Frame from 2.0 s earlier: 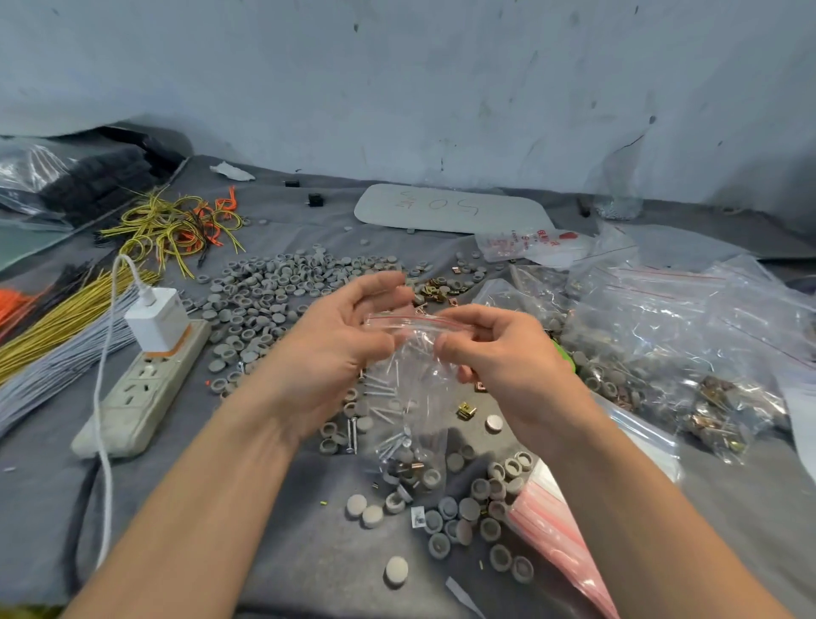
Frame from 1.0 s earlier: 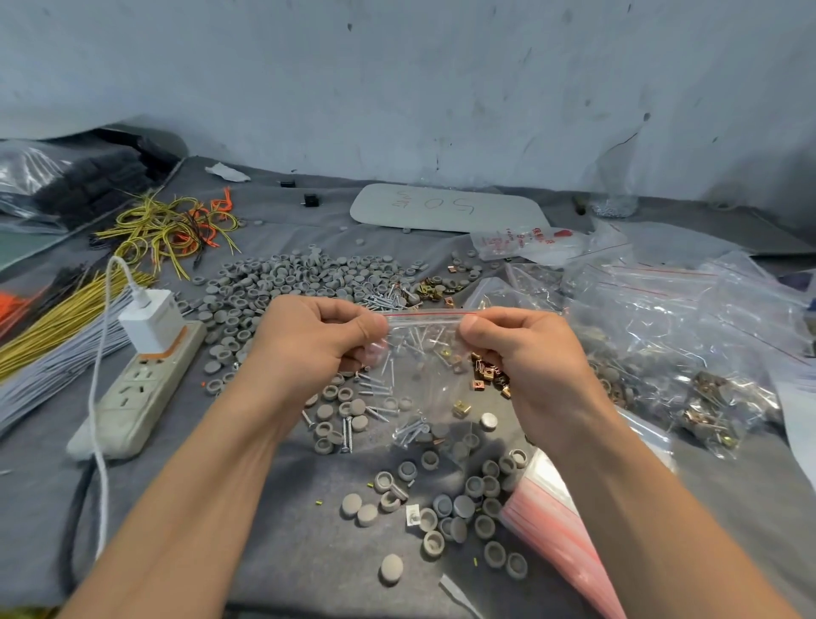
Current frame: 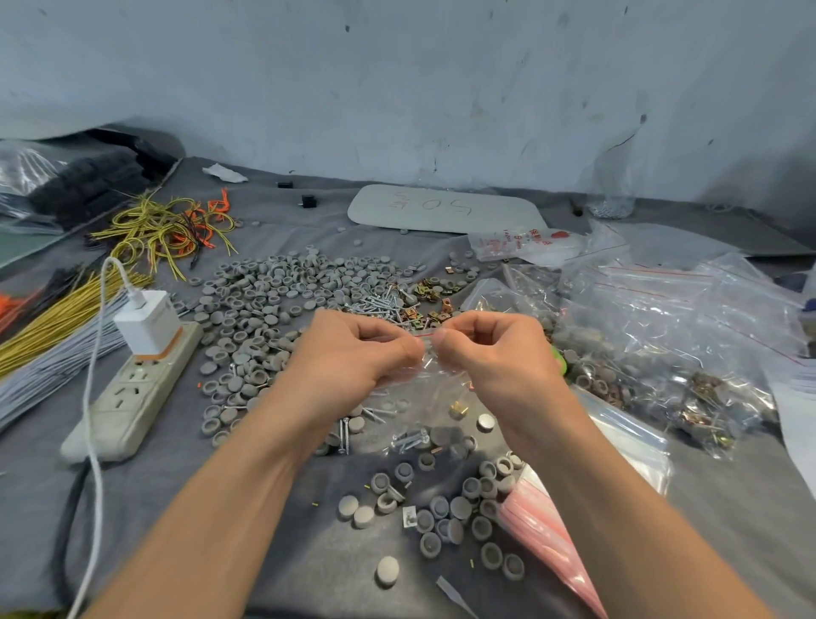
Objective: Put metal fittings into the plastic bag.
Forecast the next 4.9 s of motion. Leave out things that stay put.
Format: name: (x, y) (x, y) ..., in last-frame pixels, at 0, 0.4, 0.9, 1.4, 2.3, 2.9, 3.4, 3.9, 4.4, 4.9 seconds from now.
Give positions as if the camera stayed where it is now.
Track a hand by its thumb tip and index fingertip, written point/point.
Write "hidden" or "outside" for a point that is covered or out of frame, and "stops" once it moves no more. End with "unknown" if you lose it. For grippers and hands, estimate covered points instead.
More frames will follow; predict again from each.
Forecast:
clear zip bag of caps, nails and metal fittings: (423, 402) (418, 401) (425, 402) (427, 400) (401, 358) (474, 328) (472, 312) (457, 308) (493, 311) (510, 337)
left hand: (425, 350)/(422, 352) (422, 351)/(421, 331) (421, 343)/(421, 340) (427, 343)/(430, 340) (380, 298)/(388, 309) (419, 310)/(417, 303) (414, 345)/(419, 335) (429, 373)/(429, 341) (486, 358)/(485, 350) (517, 383)/(506, 348)
right hand: (428, 336)/(426, 340) (431, 339)/(427, 340) (429, 338)/(429, 340) (432, 337)/(430, 343) (451, 331)/(452, 337) (456, 356)/(440, 331) (448, 367)/(442, 343) (442, 365)/(436, 355) (492, 383)/(486, 359) (541, 409)/(511, 365)

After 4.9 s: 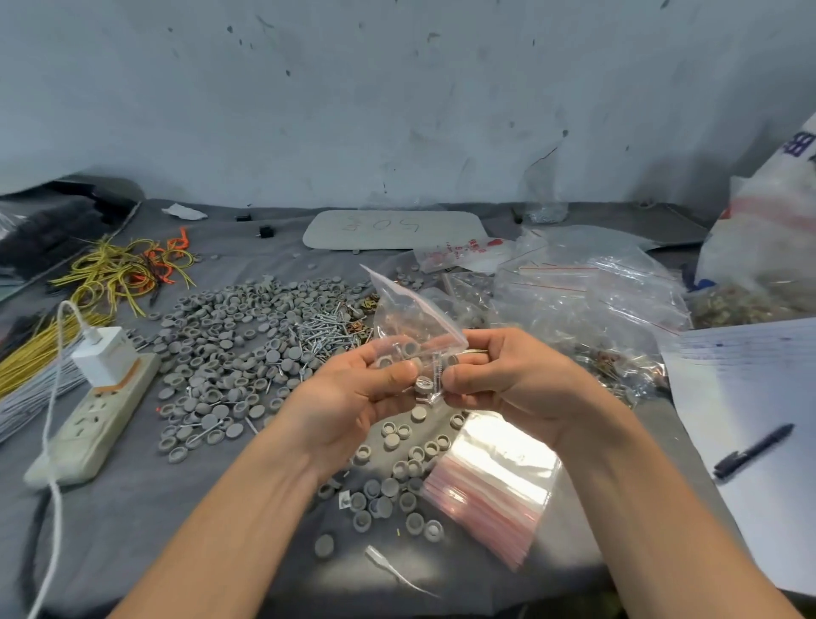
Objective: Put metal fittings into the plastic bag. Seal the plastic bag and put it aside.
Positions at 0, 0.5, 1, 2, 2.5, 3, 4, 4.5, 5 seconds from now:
clear zip bag of caps, nails and metal fittings: (414, 334) (435, 335) (419, 298) (391, 296) (423, 304) (504, 304) (565, 330) (565, 330) hidden
clear zip bag with red seal line: hidden hidden hidden hidden hidden hidden (488, 455) (490, 473) (513, 456)
left hand: (417, 372)/(418, 345) (426, 384)/(423, 340) (380, 373)/(392, 324) (370, 359)/(382, 323) (394, 369)/(395, 328) (491, 345)/(493, 337) (460, 398)/(481, 393) (464, 447)/(472, 443) (492, 452)/(483, 451)
right hand: (439, 391)/(422, 358) (444, 379)/(437, 356) (418, 355)/(409, 337) (415, 348)/(406, 323) (413, 375)/(409, 346) (508, 351)/(518, 340) (499, 487)/(492, 409) (491, 454)/(505, 469) (541, 405)/(536, 428)

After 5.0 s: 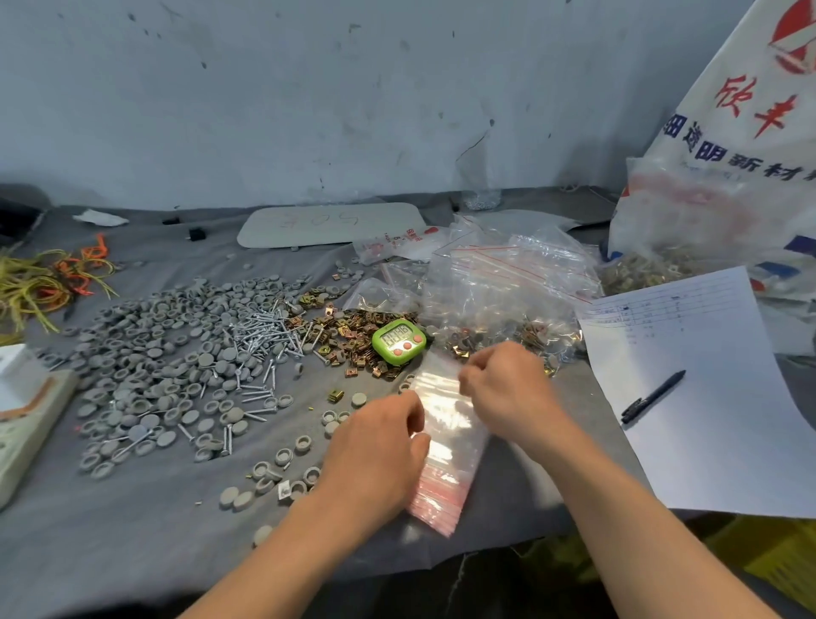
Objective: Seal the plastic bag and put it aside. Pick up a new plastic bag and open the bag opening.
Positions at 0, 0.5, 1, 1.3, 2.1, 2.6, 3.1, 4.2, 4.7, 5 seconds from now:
clear zip bag with red seal line: (449, 428) (465, 315) (300, 292) (247, 339) (221, 456) (220, 443) (212, 460) (281, 350) (183, 365) (276, 355)
left hand: (428, 427)/(417, 426) (420, 400)/(423, 386) (285, 341)/(298, 326) (258, 356)/(259, 341) (274, 387)/(242, 414) (259, 380)/(225, 402) (250, 414)/(231, 441) (275, 368)/(290, 297) (267, 374)/(303, 307) (260, 380)/(294, 320)
right hand: (470, 377)/(466, 399) (480, 298)/(462, 305) (298, 341)/(281, 335) (258, 363)/(253, 358) (253, 413)/(251, 451) (251, 401)/(252, 422) (250, 441)/(250, 436) (287, 356)/(271, 361) (258, 367)/(249, 355) (276, 372)/(251, 348)

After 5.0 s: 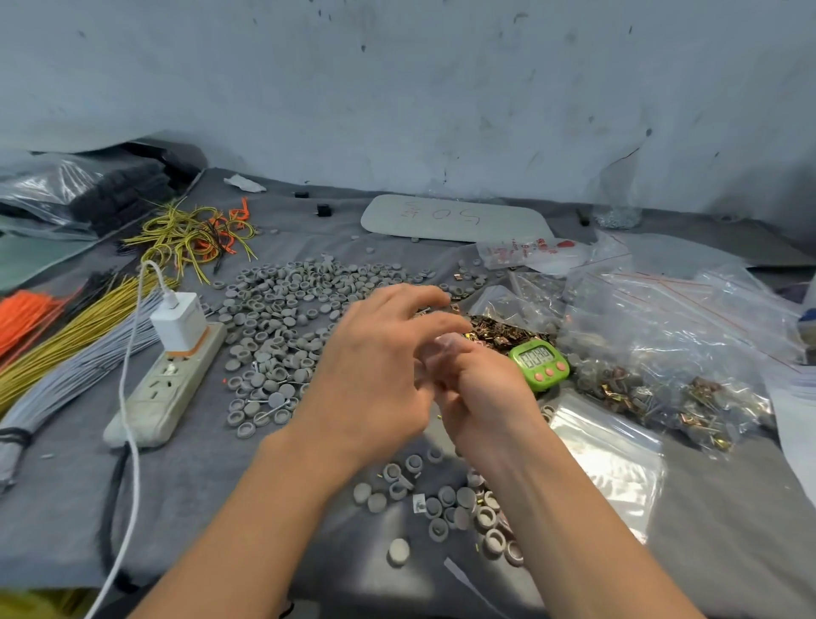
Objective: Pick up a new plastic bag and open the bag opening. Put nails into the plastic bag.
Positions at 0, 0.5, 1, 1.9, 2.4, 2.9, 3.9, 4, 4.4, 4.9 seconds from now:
clear zip bag with red seal line: (431, 357) (401, 355) (342, 337) (340, 349) (340, 332) (362, 338) (377, 357) (365, 347) (309, 327) (301, 318)
silver nail: hidden hidden hidden (389, 406) (396, 366) (404, 319) (372, 325) hidden hidden hidden
silver nail: hidden hidden hidden hidden hidden hidden hidden (380, 400) (371, 400) (387, 325)
left hand: (418, 382)/(464, 326) (379, 364)/(412, 313) (366, 355)/(344, 298) (359, 326)/(343, 285) (365, 345)/(354, 299) (382, 358)/(371, 313) (383, 373)/(396, 322) (380, 371)/(385, 322) (323, 310)/(318, 278) (310, 284)/(318, 272)
right hand: (422, 373)/(414, 346) (396, 349)/(377, 331) (430, 401)/(410, 400) (426, 385)/(397, 390) (421, 394)/(421, 400) (404, 311)/(399, 308) (377, 334)/(371, 325) (380, 327)/(369, 324) (368, 403)/(359, 394) (393, 327)/(387, 325)

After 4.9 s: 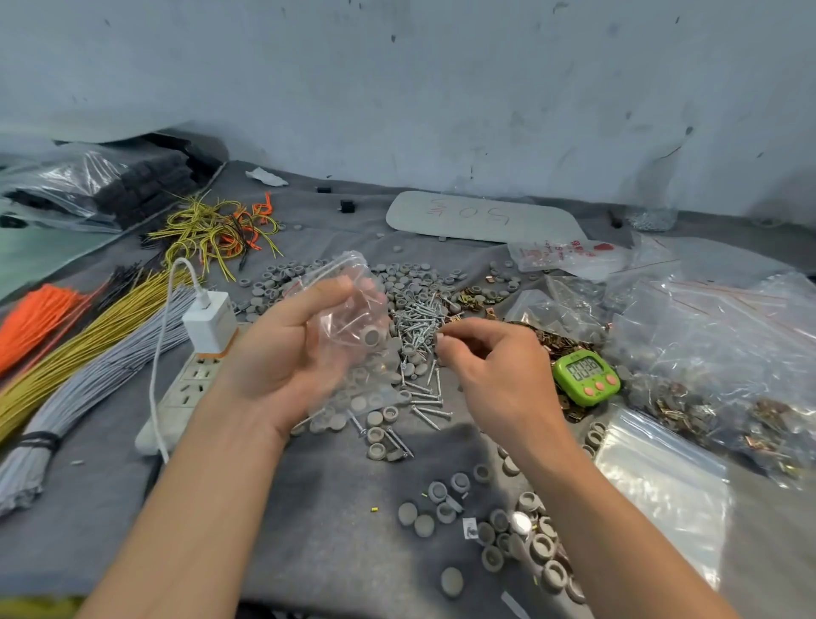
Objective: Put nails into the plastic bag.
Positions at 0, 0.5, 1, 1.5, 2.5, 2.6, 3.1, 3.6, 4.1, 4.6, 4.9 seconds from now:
clear zip bag with red seal line: (347, 325) (407, 349) (336, 312) (366, 326) (365, 324) (371, 330) (415, 361) (340, 318) (426, 367) (399, 342) (382, 340)
silver nail: hidden hidden hidden hidden hidden hidden (444, 412) (435, 409) (459, 353) hidden hidden
left hand: (358, 289)/(364, 276) (430, 371)/(439, 299) (373, 314)/(331, 258) (389, 338)/(371, 278) (378, 342)/(365, 274) (383, 348)/(377, 281) (430, 374)/(447, 307) (371, 327)/(333, 256) (427, 388)/(442, 301) (420, 364)/(415, 286) (406, 336)/(382, 266)
right hand: (438, 335)/(431, 332) (430, 338)/(425, 329) (419, 396)/(391, 389) (442, 412)/(426, 400) (403, 451)/(394, 450) (402, 433)/(397, 437) (425, 353)/(416, 341) (461, 406)/(457, 407) (470, 350)/(467, 356) (476, 308)/(469, 323) (467, 403)/(455, 404)

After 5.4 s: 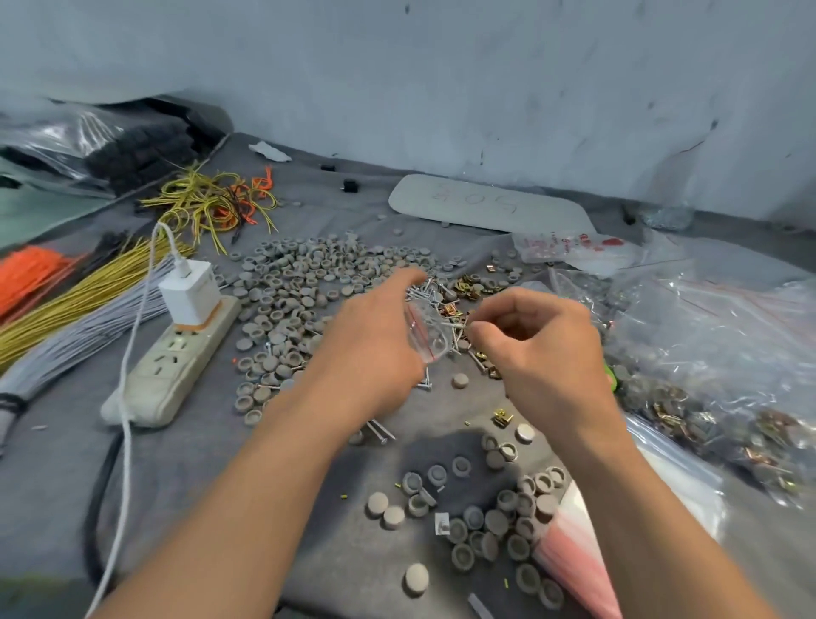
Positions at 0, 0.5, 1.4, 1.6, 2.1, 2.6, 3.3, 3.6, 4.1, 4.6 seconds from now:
clear zip bag with red seal line: (427, 334) (430, 322) (409, 324) (433, 348) (431, 354) (371, 288) (425, 337) (419, 342) (378, 311) (379, 315)
silver nail: (455, 324) (458, 307) hidden hidden hidden hidden hidden hidden hidden hidden
silver nail: hidden hidden (467, 292) (444, 329) hidden hidden hidden hidden hidden hidden
silver nail: hidden hidden (417, 398) (417, 398) (417, 398) (417, 398) (439, 334) hidden hidden hidden
left hand: (409, 353)/(432, 267) (429, 347)/(433, 256) (398, 343)/(414, 258) (424, 370)/(463, 294) (441, 394)/(476, 303) (399, 295)/(361, 216) (421, 358)/(433, 254) (429, 366)/(441, 261) (389, 326)/(370, 241) (392, 329)/(374, 247)
right hand: (470, 328)/(465, 331) (481, 313)/(464, 300) (483, 306)/(473, 316) (451, 339)/(444, 330) (431, 355)/(418, 360) (443, 356)/(427, 353) (443, 325)/(441, 324) (428, 319)/(425, 307) (445, 396)/(412, 374) (411, 397)/(403, 392)

